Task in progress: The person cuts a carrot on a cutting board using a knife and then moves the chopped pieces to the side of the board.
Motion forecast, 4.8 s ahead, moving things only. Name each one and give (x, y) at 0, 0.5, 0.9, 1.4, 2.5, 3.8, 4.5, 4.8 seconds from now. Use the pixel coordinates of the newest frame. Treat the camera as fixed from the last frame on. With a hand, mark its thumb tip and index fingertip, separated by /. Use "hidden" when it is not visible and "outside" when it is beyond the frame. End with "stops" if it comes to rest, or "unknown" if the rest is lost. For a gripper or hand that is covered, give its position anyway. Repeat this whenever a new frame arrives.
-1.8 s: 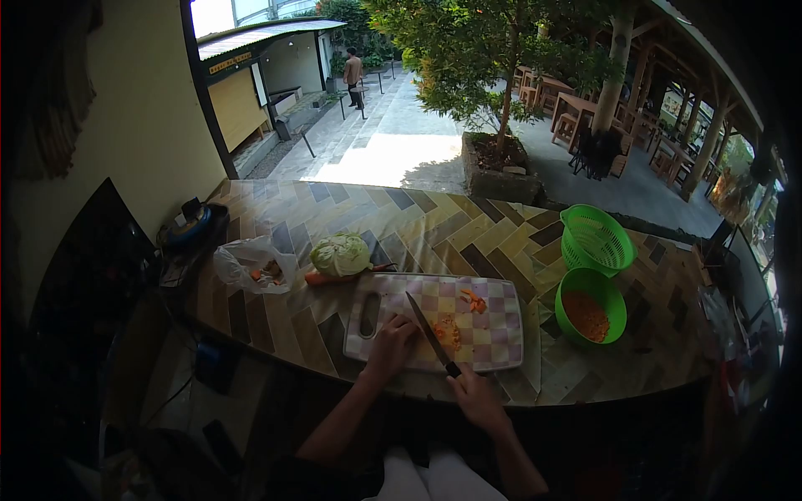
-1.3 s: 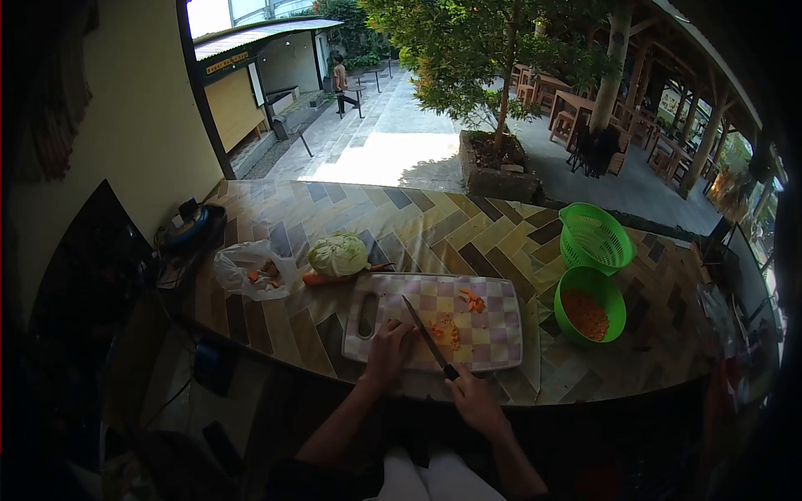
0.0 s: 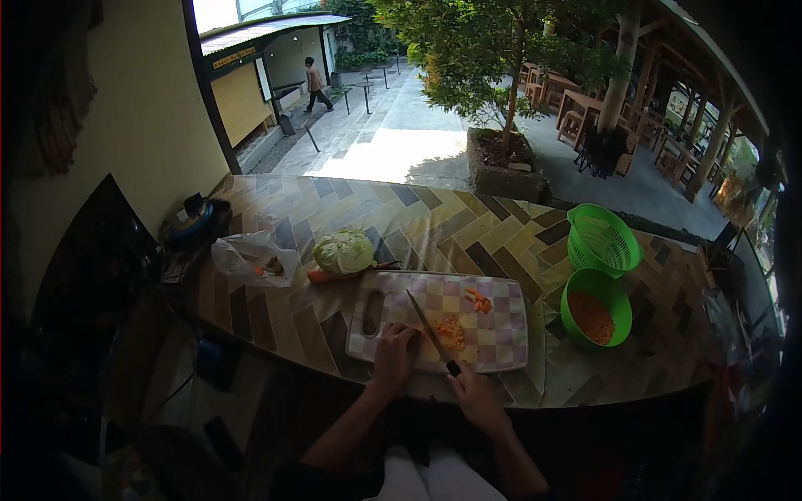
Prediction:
black-handled kitchen knife: (434, 337) (425, 339) (425, 342) (436, 339) (425, 338) (472, 352) (517, 359) (516, 360)
left hand: (416, 338)/(416, 334) (413, 340)/(413, 332) (408, 336)/(410, 329) (422, 338)/(423, 331) (408, 336)/(403, 323) (463, 302)/(463, 292) (473, 295)/(479, 292) (475, 295)/(481, 290)
right hand: (449, 377)/(456, 371) (442, 381)/(452, 374) (442, 382)/(451, 378) (450, 381)/(458, 375) (442, 378)/(450, 377) (489, 400)/(501, 384) (519, 384)/(524, 381) (517, 387)/(522, 383)

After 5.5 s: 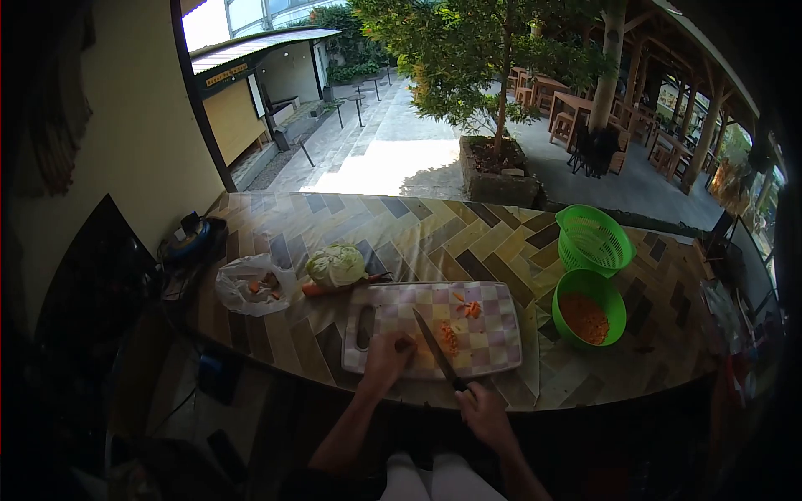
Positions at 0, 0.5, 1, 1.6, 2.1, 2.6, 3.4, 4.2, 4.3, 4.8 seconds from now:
black-handled kitchen knife: (437, 352) (446, 350) (425, 354) (423, 349) (422, 349) (422, 353) (414, 347) (430, 340) (431, 339) (440, 337)
right hand: (457, 395)/(462, 395) (457, 391)/(466, 394) (438, 397)/(447, 396) (439, 393)/(448, 394) (442, 392)/(450, 393) (441, 392)/(451, 395) (430, 384)/(443, 378) (447, 383)/(453, 382) stops

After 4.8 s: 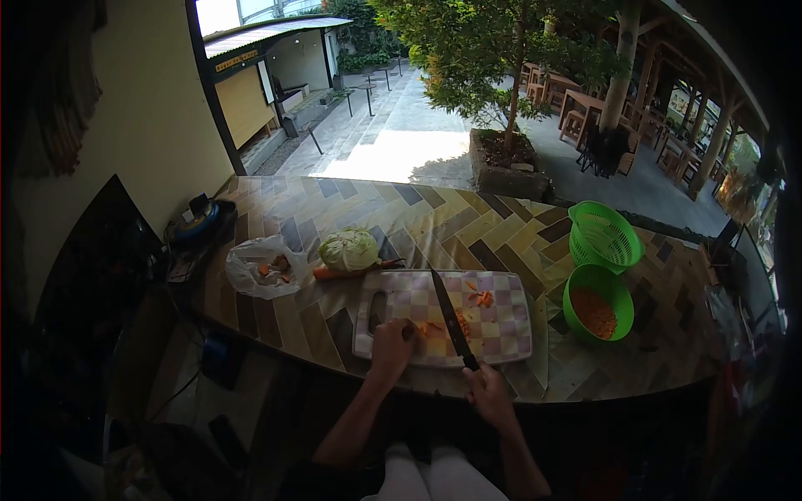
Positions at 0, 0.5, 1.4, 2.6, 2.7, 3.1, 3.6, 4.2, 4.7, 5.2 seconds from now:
black-handled kitchen knife: (454, 324) (463, 330) (466, 337) (456, 343) (456, 343) (452, 347) (448, 337) (447, 335) (447, 333) (454, 333)
carrot slice cut into strips: (422, 329) (437, 324) (440, 322) (438, 321) (439, 321) (438, 324) (435, 322) (434, 324) (433, 325) (424, 329)
left hand: (414, 334)/(413, 327) (433, 318)/(436, 314) (434, 326)/(437, 320) (432, 328)/(439, 320) (433, 328)/(438, 320) (435, 327)/(434, 320) (431, 326)/(432, 322) (433, 328)/(431, 324) (433, 327)/(433, 323) (427, 315)/(429, 306)
right hand: (465, 370)/(464, 371) (474, 377)/(474, 373) (478, 382)/(485, 391) (469, 387)/(477, 397) (468, 387)/(476, 395) (461, 389)/(470, 392) (458, 379)/(467, 381) (457, 377)/(464, 378) (455, 374)/(465, 374) (463, 376)/(470, 376)

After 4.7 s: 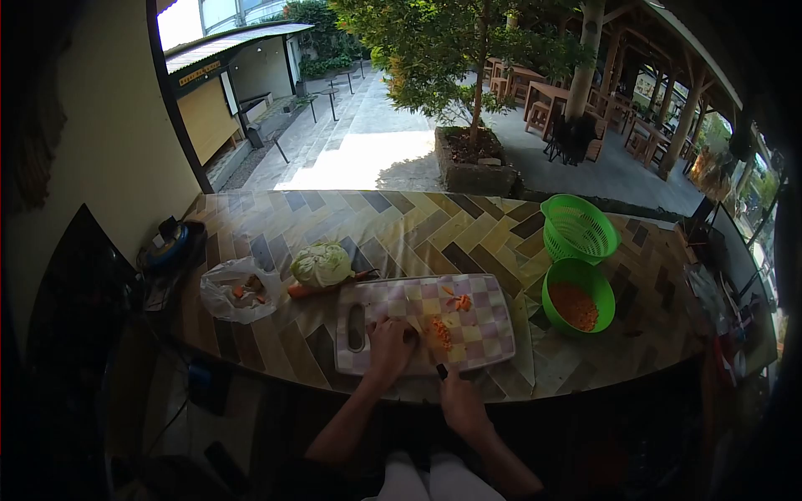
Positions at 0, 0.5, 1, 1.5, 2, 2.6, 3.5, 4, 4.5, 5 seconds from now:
black-handled kitchen knife: (429, 342) (435, 341) (432, 346) (440, 347) (438, 348) (446, 351) (442, 353) (438, 346) (436, 348) (443, 345)
left hand: (414, 337)/(413, 333) (407, 325)/(408, 317) (399, 327)/(402, 317) (395, 334)/(401, 330) (400, 338)/(403, 329) (424, 341)/(424, 331) (416, 339)/(418, 333) (417, 340)/(417, 335) (415, 341)/(416, 336) (418, 334)/(418, 326)
right hand: (441, 382)/(451, 380) (449, 383)/(456, 382) (450, 384)/(456, 381) (464, 387)/(471, 388) (460, 387)/(470, 391) (465, 389)/(476, 394) (464, 391)/(474, 394) (458, 385)/(467, 387) (456, 382)/(464, 382) (462, 385)/(471, 387)

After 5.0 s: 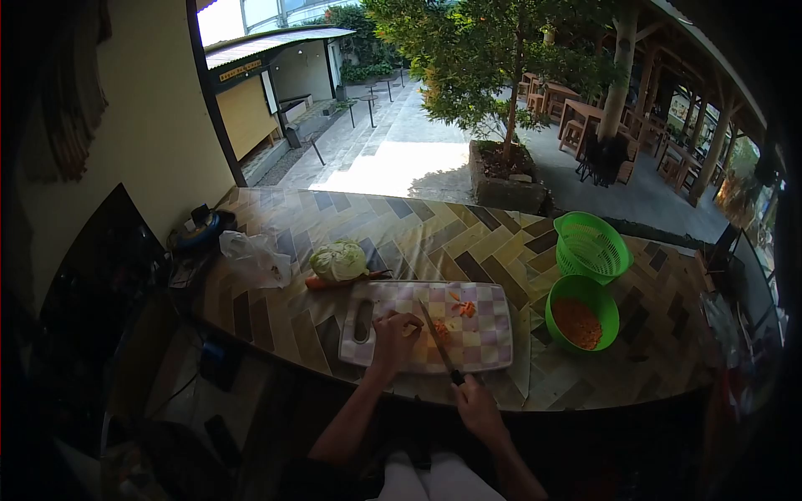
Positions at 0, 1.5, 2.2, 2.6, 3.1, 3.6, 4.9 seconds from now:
left hand: (419, 333)/(420, 325) (409, 349)/(402, 340) (419, 342)/(422, 336) stops

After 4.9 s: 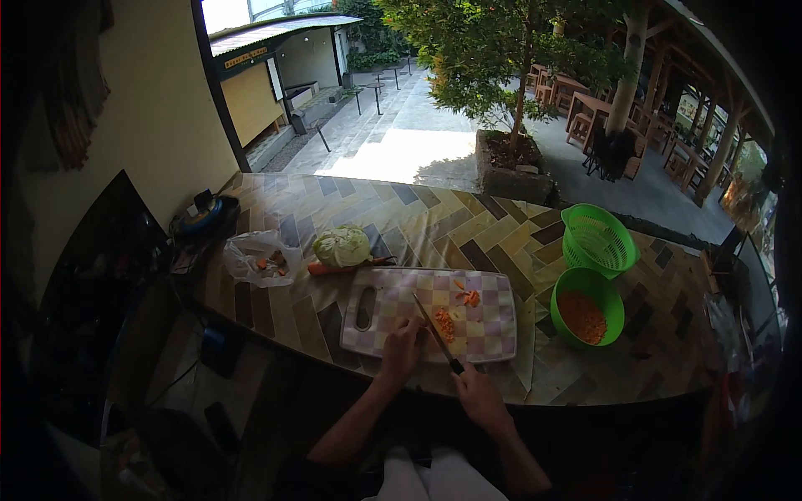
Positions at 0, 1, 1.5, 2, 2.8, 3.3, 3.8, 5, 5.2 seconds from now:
black-handled kitchen knife: (439, 338) (434, 341) (431, 342) (434, 334) (457, 330) (490, 326) (487, 323) (451, 333) (440, 339)
orange carrot sticks: (464, 293) (464, 293) (464, 293) (464, 293) (464, 293) (464, 293) (461, 285) (416, 325) (416, 327)
left hand: (422, 331)/(424, 324) (419, 333)/(419, 323) (417, 333)/(416, 324) (406, 315)/(409, 308) (423, 324)/(424, 316) (460, 297)/(454, 292) (460, 286)/(459, 281) (417, 329)/(417, 326) (415, 329)/(416, 324)
right hand: (453, 375)/(461, 375) (450, 381)/(460, 384) (442, 380)/(454, 377) (447, 377)/(456, 380) (466, 375)/(471, 379) (491, 371)/(494, 379) (491, 368)/(492, 380) (463, 375)/(471, 376) (455, 381)/(464, 382)

